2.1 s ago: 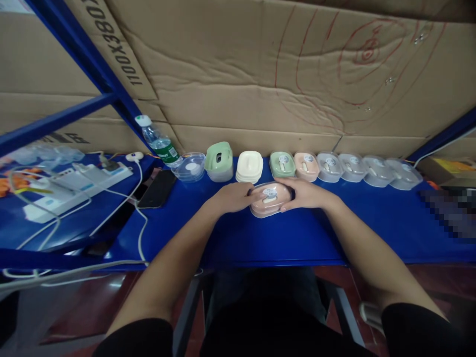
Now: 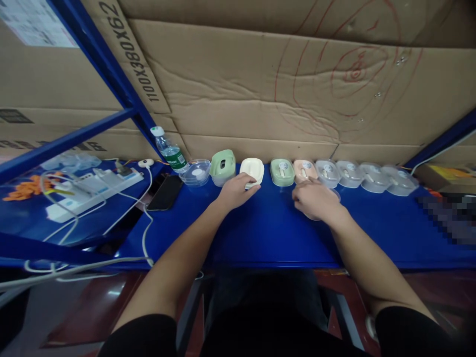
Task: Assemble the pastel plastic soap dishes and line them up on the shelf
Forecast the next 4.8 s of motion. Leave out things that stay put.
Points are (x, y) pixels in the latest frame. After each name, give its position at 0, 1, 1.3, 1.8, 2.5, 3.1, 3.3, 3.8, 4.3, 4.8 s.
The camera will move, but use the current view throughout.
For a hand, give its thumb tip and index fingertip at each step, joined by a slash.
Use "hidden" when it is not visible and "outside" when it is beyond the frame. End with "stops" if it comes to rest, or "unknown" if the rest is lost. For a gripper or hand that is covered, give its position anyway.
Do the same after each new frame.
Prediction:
pink soap dish with clear lid: hidden (339, 197) (362, 198) (357, 199) stops
cream soap dish base: (252, 170) (252, 173) (256, 173) (271, 195) (274, 207) (279, 211) (277, 210) (272, 209) stops
green slotted soap dish tray: (223, 164) (223, 164) (223, 164) (223, 164) (223, 164) (229, 159) (232, 159) (277, 185) (278, 208) (272, 207)
left hand: (258, 186)/(256, 184) (253, 190)/(253, 185) (257, 190)/(257, 185) (265, 211)/(266, 208) (245, 179)/(245, 172) (229, 175)/(224, 168) (230, 172)/(224, 166) (261, 181)/(260, 184) (265, 202)/(263, 203) (242, 178)/(237, 174)

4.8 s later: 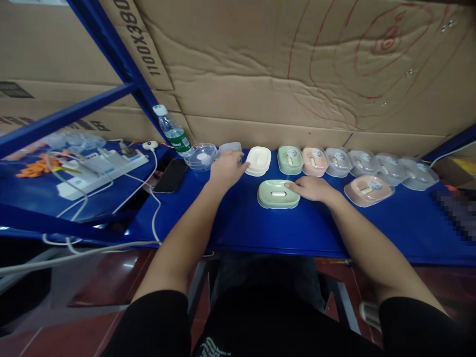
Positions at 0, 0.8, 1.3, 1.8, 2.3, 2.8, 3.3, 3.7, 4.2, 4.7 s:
clear lid with sticker: (201, 156) (205, 155) (207, 155) (208, 154) (245, 136) (277, 184) (278, 190) stops
left hand: (248, 164)/(244, 159) (208, 165)/(207, 164) (208, 159)/(207, 153) (209, 160)/(207, 161) (229, 139)/(228, 136) (263, 166)/(264, 173) (268, 176)/(262, 188) (272, 181)/(263, 188) (277, 186)/(265, 189) (274, 196)/(264, 188)
right hand: (284, 185)/(298, 195) (283, 184)/(297, 195) (283, 184)/(297, 195) (283, 184)/(297, 195) (288, 172)/(296, 175) (286, 175)/(300, 191) (284, 180)/(300, 195) (286, 181)/(298, 193) stops

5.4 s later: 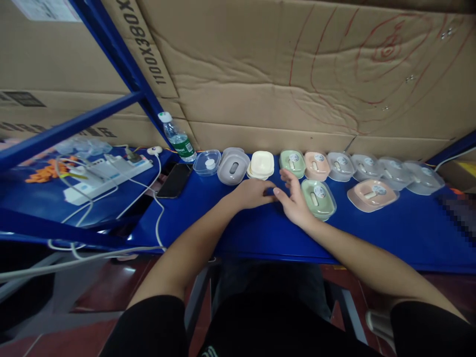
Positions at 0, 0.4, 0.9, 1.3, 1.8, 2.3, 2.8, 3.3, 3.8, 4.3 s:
green slotted soap dish tray: (318, 200) (338, 200) (359, 196) (359, 197) (354, 197) stops
clear lid with sticker: (318, 196) (338, 197) (358, 192) stops
cream soap dish base: (262, 164) (262, 164) (262, 164) (261, 167) (282, 187) (275, 204) stops
grey slotted soap dish tray: (234, 167) (234, 167) (234, 167) (234, 167) (234, 167) (236, 160) (243, 153) (275, 184) (276, 203) (276, 202)
left hand: (277, 199)/(276, 192) (264, 178)/(262, 169) (266, 186)/(267, 171) (262, 180)/(263, 176) (262, 200)/(266, 201) (250, 186)/(246, 177) (244, 169)/(242, 169) (265, 167)/(267, 174) (267, 190)/(264, 194) (262, 180)/(255, 179)
right hand: (275, 189)/(283, 169) (301, 169)/(304, 165) (337, 158)/(335, 159) (328, 157)/(326, 158) (299, 171)/(298, 168) (283, 193)/(289, 194) (282, 188)/(284, 182) (291, 175)/(294, 181) (283, 188)/(296, 194) (282, 190)/(288, 192)

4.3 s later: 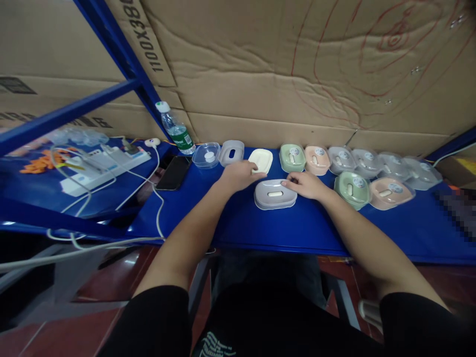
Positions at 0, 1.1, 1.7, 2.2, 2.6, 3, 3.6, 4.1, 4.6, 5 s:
clear lid with sticker: (206, 155) (255, 132) (278, 174) (276, 186) (276, 188) stops
left hand: (261, 174)/(255, 172) (241, 140)/(236, 134) (264, 164)/(265, 170) (268, 177)/(264, 184) (270, 182)/(262, 186) (273, 184)/(261, 189) (272, 185)/(259, 189) stops
right hand: (282, 183)/(288, 186) (282, 179)/(284, 175) (292, 164)/(300, 182) (287, 177)/(299, 191) (285, 185)/(298, 196) (285, 186)/(298, 196) (285, 187)/(295, 195) (285, 190)/(296, 194) (286, 191)/(298, 189) (285, 190)/(298, 189)

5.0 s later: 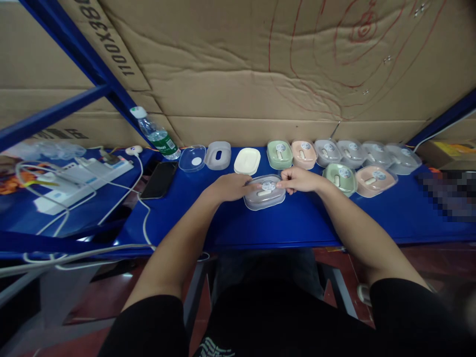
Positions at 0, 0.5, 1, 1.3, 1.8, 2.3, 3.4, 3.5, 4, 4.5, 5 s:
grey slotted soap dish tray: (264, 194) (267, 193) (281, 192) (292, 187) (296, 189) (308, 187) (317, 182) stops
clear lid with sticker: (265, 189) (267, 189) (282, 188) (292, 183) (296, 185) (307, 183) (318, 178) stops
cream soap dish base: (247, 162) (247, 162) (247, 162) (247, 162) (247, 162) (247, 162) (251, 180) (251, 180) (254, 185) (238, 192) (238, 192)
grey slotted soap dish tray: (218, 155) (218, 155) (218, 155) (218, 155) (218, 155) (218, 155) (218, 155) (218, 155) (218, 154) (246, 158) (248, 166)
left hand: (262, 185)/(248, 192) (259, 179)/(251, 192) (275, 196)/(272, 197) (281, 204)/(280, 185) (285, 217)/(285, 188) (287, 217)/(288, 195) (258, 174)/(255, 178) (255, 170)/(254, 172) (228, 167)/(225, 165) (230, 144)/(229, 154) (240, 154)/(246, 151)
right hand: (274, 188)/(287, 185) (274, 176)/(279, 177) (282, 170)/(278, 168) (288, 165)/(286, 161) (288, 168)/(286, 171) (261, 176)/(258, 165) (260, 182)/(256, 177) (259, 185)/(256, 178) (259, 198)/(256, 194) (263, 180)/(268, 152) (264, 178)/(264, 166)

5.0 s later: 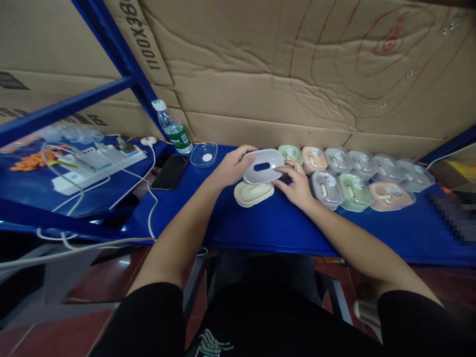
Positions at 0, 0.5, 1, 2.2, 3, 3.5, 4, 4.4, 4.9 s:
grey slotted soap dish tray: (263, 167) (253, 185) (255, 185) (255, 186) (255, 186) (257, 186) (260, 185) (262, 183) (264, 182)
clear lid with sticker: (204, 155) (204, 155) (204, 155) (258, 161) (258, 171) (259, 174) (261, 180) (262, 180) (264, 178)
left hand: (252, 155)/(257, 152) (247, 179)/(244, 181) (247, 164)/(239, 160) (257, 154)/(256, 147) (258, 154)/(252, 171) (265, 191)/(258, 154) (259, 197)/(260, 167) (260, 196)/(261, 165) (263, 195)/(261, 164)
right hand: (273, 180)/(274, 169) (267, 194)/(266, 184) (267, 197)/(266, 186) (272, 183)/(277, 154) (275, 179)/(273, 158) (272, 182)/(271, 162) (268, 190)/(265, 172) (269, 189)/(266, 169) (269, 190)/(268, 167)

